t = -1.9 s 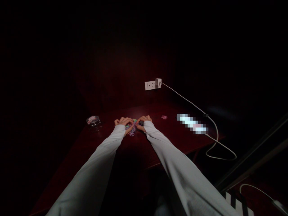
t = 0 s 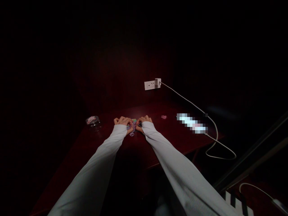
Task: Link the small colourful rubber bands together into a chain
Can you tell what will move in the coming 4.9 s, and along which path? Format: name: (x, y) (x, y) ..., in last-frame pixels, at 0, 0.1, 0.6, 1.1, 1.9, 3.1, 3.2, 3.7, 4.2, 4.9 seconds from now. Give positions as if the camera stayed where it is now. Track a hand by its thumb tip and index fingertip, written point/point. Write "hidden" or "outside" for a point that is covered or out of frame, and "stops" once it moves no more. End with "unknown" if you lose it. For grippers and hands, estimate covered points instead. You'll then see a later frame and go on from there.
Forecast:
small pink rubber band: (134, 125) (134, 125) (134, 125) (134, 125) (135, 124) (161, 114) hidden hidden hidden hidden
left hand: (132, 127)/(131, 125) (132, 126)/(131, 125) (129, 125)/(129, 124) (128, 124)/(128, 123) (131, 125)/(130, 124) (128, 123)/(128, 123) (127, 123)/(128, 124) (124, 120)/(125, 122) (128, 124)/(132, 124) (129, 126)/(133, 126)
right hand: (136, 126)/(136, 125) (136, 126)/(136, 124) (138, 124)/(138, 123) (140, 123)/(140, 122) (136, 126)/(135, 124) (162, 113)/(162, 116) (166, 113)/(166, 116) (160, 113)/(159, 114) (135, 126)/(137, 126) (134, 124)/(135, 125)

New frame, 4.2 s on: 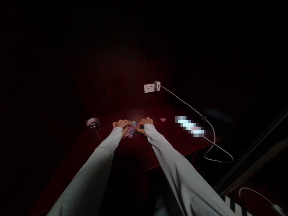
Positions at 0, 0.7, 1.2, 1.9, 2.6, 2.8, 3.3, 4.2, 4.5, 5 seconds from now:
small pink rubber band: hidden (134, 127) (134, 124) (153, 115) hidden hidden hidden hidden hidden hidden
left hand: (127, 126)/(132, 127) (128, 129)/(132, 129) (133, 127)/(133, 125) (126, 124)/(127, 126) (113, 117)/(115, 118) (110, 117)/(113, 117) (110, 116)/(112, 118) (115, 124)/(119, 123) (117, 125)/(119, 124) (122, 127)/(124, 126)
right hand: (134, 128)/(137, 129) (133, 126)/(135, 127) (134, 124)/(135, 127) (155, 114)/(155, 117) (165, 114)/(166, 116) (151, 117)/(151, 115) (131, 119)/(130, 122) (125, 127)/(124, 130) (128, 123)/(126, 127) (131, 125)/(128, 126)

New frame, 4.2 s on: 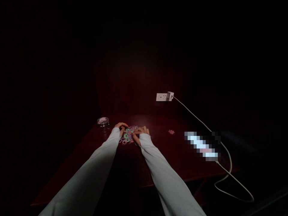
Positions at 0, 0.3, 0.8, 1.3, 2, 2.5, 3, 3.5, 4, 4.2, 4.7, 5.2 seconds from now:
left hand: (124, 127)/(127, 127) (125, 128)/(127, 128) (130, 131)/(131, 131) (130, 133)/(131, 132) (132, 129)/(131, 131) (133, 127)/(132, 130) (134, 128)/(133, 131) (136, 131)/(135, 132) stops
right hand: (133, 133)/(131, 135) (136, 129)/(134, 132) (138, 132)/(136, 132) (139, 133)/(138, 137) (140, 131)/(138, 134) (136, 133)/(136, 133) stops

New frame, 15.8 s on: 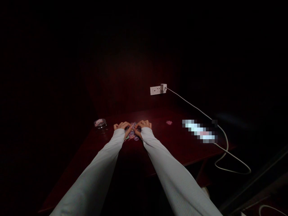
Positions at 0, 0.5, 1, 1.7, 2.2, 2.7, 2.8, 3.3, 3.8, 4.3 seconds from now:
small pink rubber band: (134, 127) (133, 126) (132, 127) (162, 118) hidden hidden hidden hidden hidden hidden
left hand: (131, 126)/(131, 128) (130, 126)/(131, 128) (130, 126)/(129, 130) (124, 125)/(125, 128) (117, 122)/(118, 125) (123, 123)/(125, 126) (126, 124)/(127, 127) (131, 132)/(131, 129) (129, 127)/(130, 128) (126, 124)/(128, 125)
right hand: (134, 130)/(135, 129) (133, 130)/(134, 127) (132, 127)/(133, 129) (162, 117)/(163, 119) (166, 117)/(167, 121) (142, 121)/(142, 123) (140, 122)/(139, 124) (142, 122)/(141, 127) (139, 125)/(138, 128) (140, 125)/(138, 128)

